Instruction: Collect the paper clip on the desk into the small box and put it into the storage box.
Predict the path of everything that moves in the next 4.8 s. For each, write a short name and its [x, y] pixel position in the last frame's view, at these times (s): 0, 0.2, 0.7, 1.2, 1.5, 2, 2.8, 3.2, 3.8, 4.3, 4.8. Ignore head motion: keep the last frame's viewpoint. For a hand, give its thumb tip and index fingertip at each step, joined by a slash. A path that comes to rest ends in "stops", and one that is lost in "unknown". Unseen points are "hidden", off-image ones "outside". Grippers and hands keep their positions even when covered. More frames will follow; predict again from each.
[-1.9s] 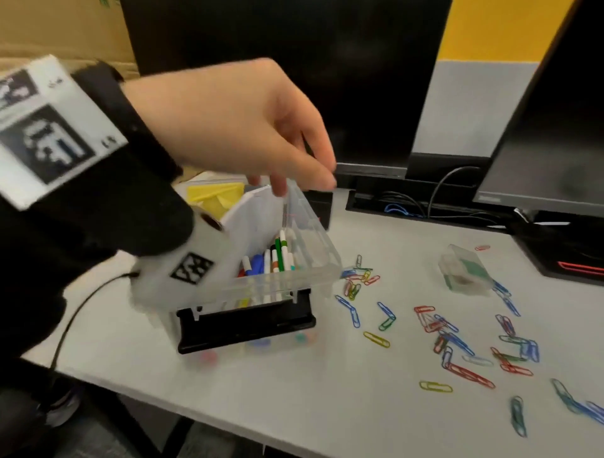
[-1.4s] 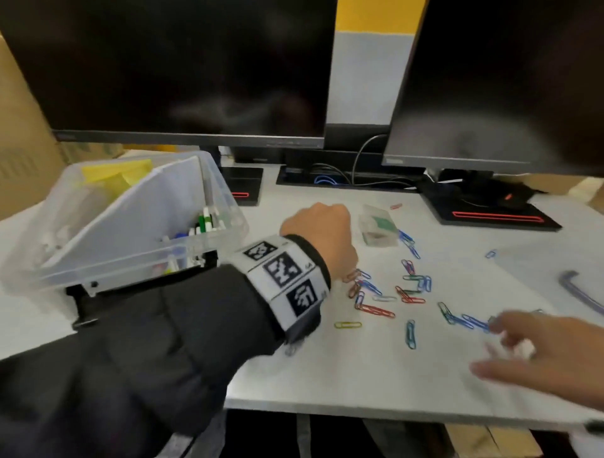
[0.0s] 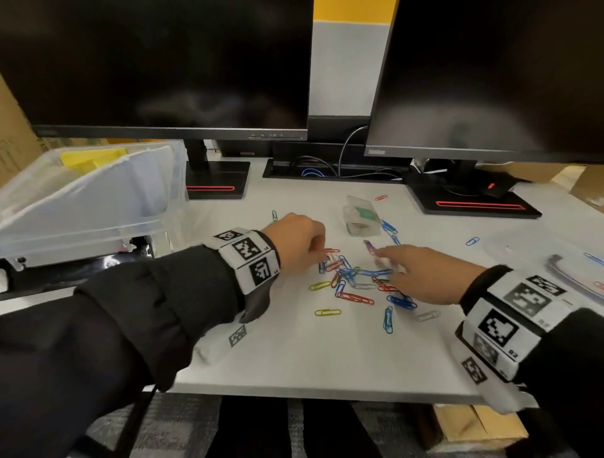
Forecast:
clear storage box lid: [552, 264] [552, 264] [552, 264] [558, 261] [487, 237] [472, 229] [355, 161] [395, 128] [412, 163] [503, 220] hidden
bunch of colored paper clips: [359, 279] [345, 275] [355, 274] [351, 261] [350, 251] [334, 259] [334, 259] [334, 259] [334, 259] [372, 241] [359, 262]
left hand: [328, 249]/[321, 246] [306, 296]/[277, 284] [349, 266]/[346, 266] [371, 300]/[368, 294] [368, 277]/[376, 274] [387, 244]/[376, 250] [325, 152]/[325, 152] [349, 126]/[350, 132] [367, 155]/[372, 162] [427, 288]/[446, 281] [362, 242]/[363, 241]
right hand: [391, 273]/[379, 259] [383, 283]/[419, 294] [371, 268]/[385, 261] [457, 268]/[469, 265] [442, 268]/[447, 238] [431, 269]/[442, 248] [412, 272]/[443, 252] [397, 280]/[423, 268] [392, 241]/[384, 183] [486, 258]/[487, 222] [461, 250]/[469, 212]

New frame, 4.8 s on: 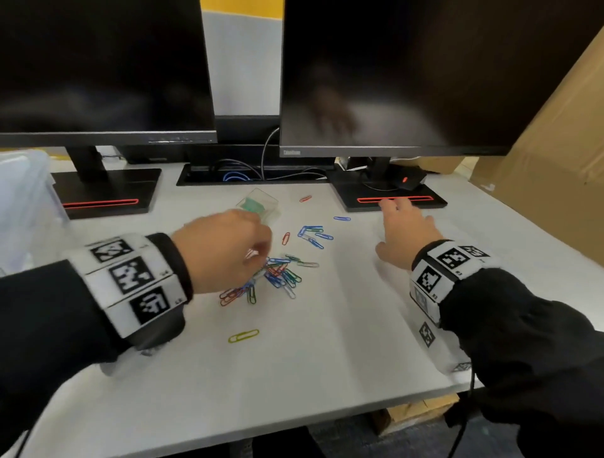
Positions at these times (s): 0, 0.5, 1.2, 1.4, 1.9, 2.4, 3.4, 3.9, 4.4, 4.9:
small clear plastic box: [258, 206] [258, 206] [258, 206] [258, 206] [267, 208] [254, 197] [318, 190] [325, 219] [325, 197] [331, 185]
bunch of colored paper clips: [274, 274] [277, 269] [269, 271] [260, 271] [260, 271] [260, 271] [272, 268] [274, 272] [275, 274] [279, 281]
left hand: [274, 252]/[277, 251] [257, 289]/[260, 289] [256, 236]/[248, 240] [258, 202]/[246, 182] [268, 223]/[266, 191] [267, 207]/[247, 177] [254, 261]/[243, 243] [272, 241]/[250, 226] [297, 240]/[299, 236] [296, 252]/[306, 252]
right hand: [379, 246]/[384, 208] [341, 229]/[344, 227] [284, 224]/[286, 224] [294, 204]/[297, 194] [311, 212]/[300, 197] [289, 252]/[276, 235] [304, 191]/[330, 183] [337, 195]/[338, 209] [350, 184]/[336, 175] [353, 168]/[338, 171]

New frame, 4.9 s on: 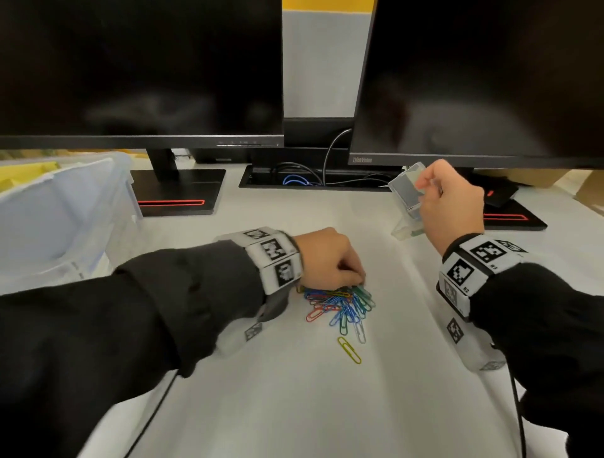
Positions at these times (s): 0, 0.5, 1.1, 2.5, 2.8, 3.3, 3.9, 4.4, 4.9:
small clear plastic box: [408, 200] [394, 227] [384, 236] [368, 258] [367, 256] [379, 243] [371, 250] [369, 253] [370, 264]
bunch of colored paper clips: [340, 302] [352, 306] [346, 301] [366, 274] [364, 291] [376, 251] [369, 259] [367, 262] [368, 272]
left hand: [363, 273]/[372, 273] [347, 300]/[352, 301] [335, 309]/[347, 284] [360, 253]/[380, 253] [376, 268]/[390, 267] [383, 334]/[399, 312] [337, 305]/[339, 275] [307, 290]/[321, 286] [378, 257]/[391, 248]
right hand: [437, 182]/[417, 184] [422, 213]/[411, 206] [410, 230]/[390, 205] [381, 255]/[357, 227] [384, 255]/[359, 226] [393, 225]/[385, 215] [391, 244]/[374, 222] [390, 247]/[371, 224] [386, 250]/[366, 227]

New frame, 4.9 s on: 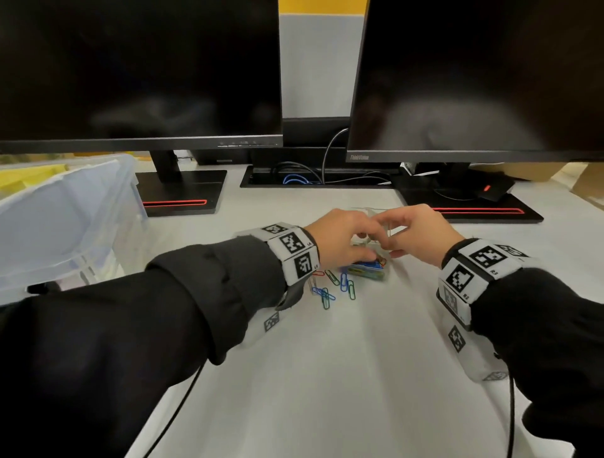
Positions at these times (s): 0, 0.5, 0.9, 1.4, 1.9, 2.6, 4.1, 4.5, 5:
small clear plastic box: [368, 259] [365, 248] [373, 250] [353, 245] [349, 259] [350, 253] [356, 262] [347, 260] [347, 269]
bunch of colored paper clips: [366, 266] [363, 257] [371, 258] [349, 255] [346, 265] [346, 262] [356, 273] [344, 269] [344, 275]
left hand: [375, 251]/[388, 242] [322, 286]/[322, 262] [334, 299]/[345, 287] [291, 298]/[304, 277] [351, 242]/[358, 236] [266, 312]/[253, 282] [291, 310]/[303, 299] [291, 286]/[303, 280] [336, 253]/[349, 256]
right hand: [384, 244]/[364, 223] [386, 242]/[367, 222] [394, 243]/[372, 227] [374, 253]/[363, 226] [368, 253]/[352, 234] [366, 251]/[356, 235] [361, 252]/[358, 246] [363, 257]/[358, 247] [359, 260]/[353, 253]

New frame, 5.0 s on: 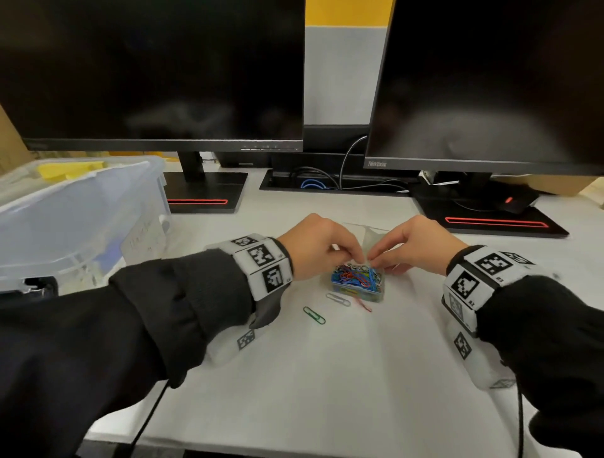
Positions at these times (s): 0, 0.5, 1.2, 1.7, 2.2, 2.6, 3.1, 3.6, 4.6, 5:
bunch of colored paper clips: [357, 279] [356, 277] [360, 279] [356, 279] [357, 278] [358, 278] [356, 277] [372, 280] [356, 279] [357, 280]
left hand: [349, 255]/[363, 259] [303, 317]/[320, 314] [342, 268]/[348, 263] [279, 297]/[283, 287] [284, 329]/[292, 319] [315, 316]/[314, 310] [323, 308]/[325, 307] [379, 313]/[363, 301] [350, 235]/[357, 236] [358, 245]/[348, 252]
right hand: [372, 264]/[367, 257] [377, 264]/[370, 255] [379, 267]/[372, 258] [375, 266]/[367, 257] [378, 268]/[371, 261] [377, 268]/[370, 261] [377, 267]/[369, 259] [377, 267]/[370, 258] [363, 250]/[363, 250] [351, 257]/[363, 254]

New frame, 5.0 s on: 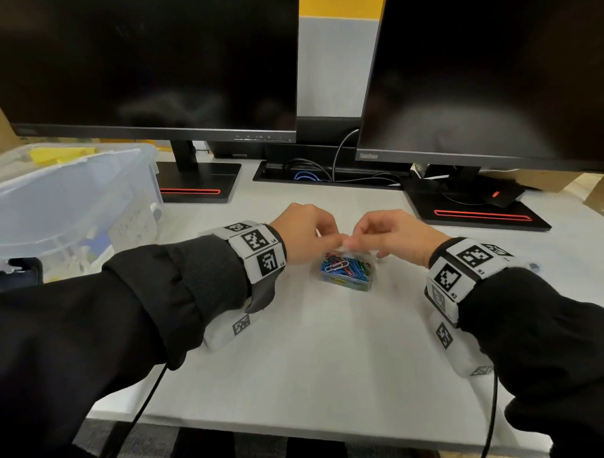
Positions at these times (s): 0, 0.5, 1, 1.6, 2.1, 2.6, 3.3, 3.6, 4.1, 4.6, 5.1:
small clear plastic box: [346, 266] [345, 267] [343, 261] [331, 232] hidden hidden hidden hidden hidden hidden hidden
bunch of colored paper clips: [345, 268] [343, 271] [342, 263] [329, 235] hidden hidden hidden hidden hidden hidden hidden
left hand: [347, 234]/[338, 241] [344, 266]/[340, 245] [340, 268]/[355, 247] [343, 213]/[325, 208] unknown
right hand: [340, 246]/[352, 243] [348, 285]/[344, 249] [345, 270]/[335, 255] [340, 254]/[325, 214] unknown

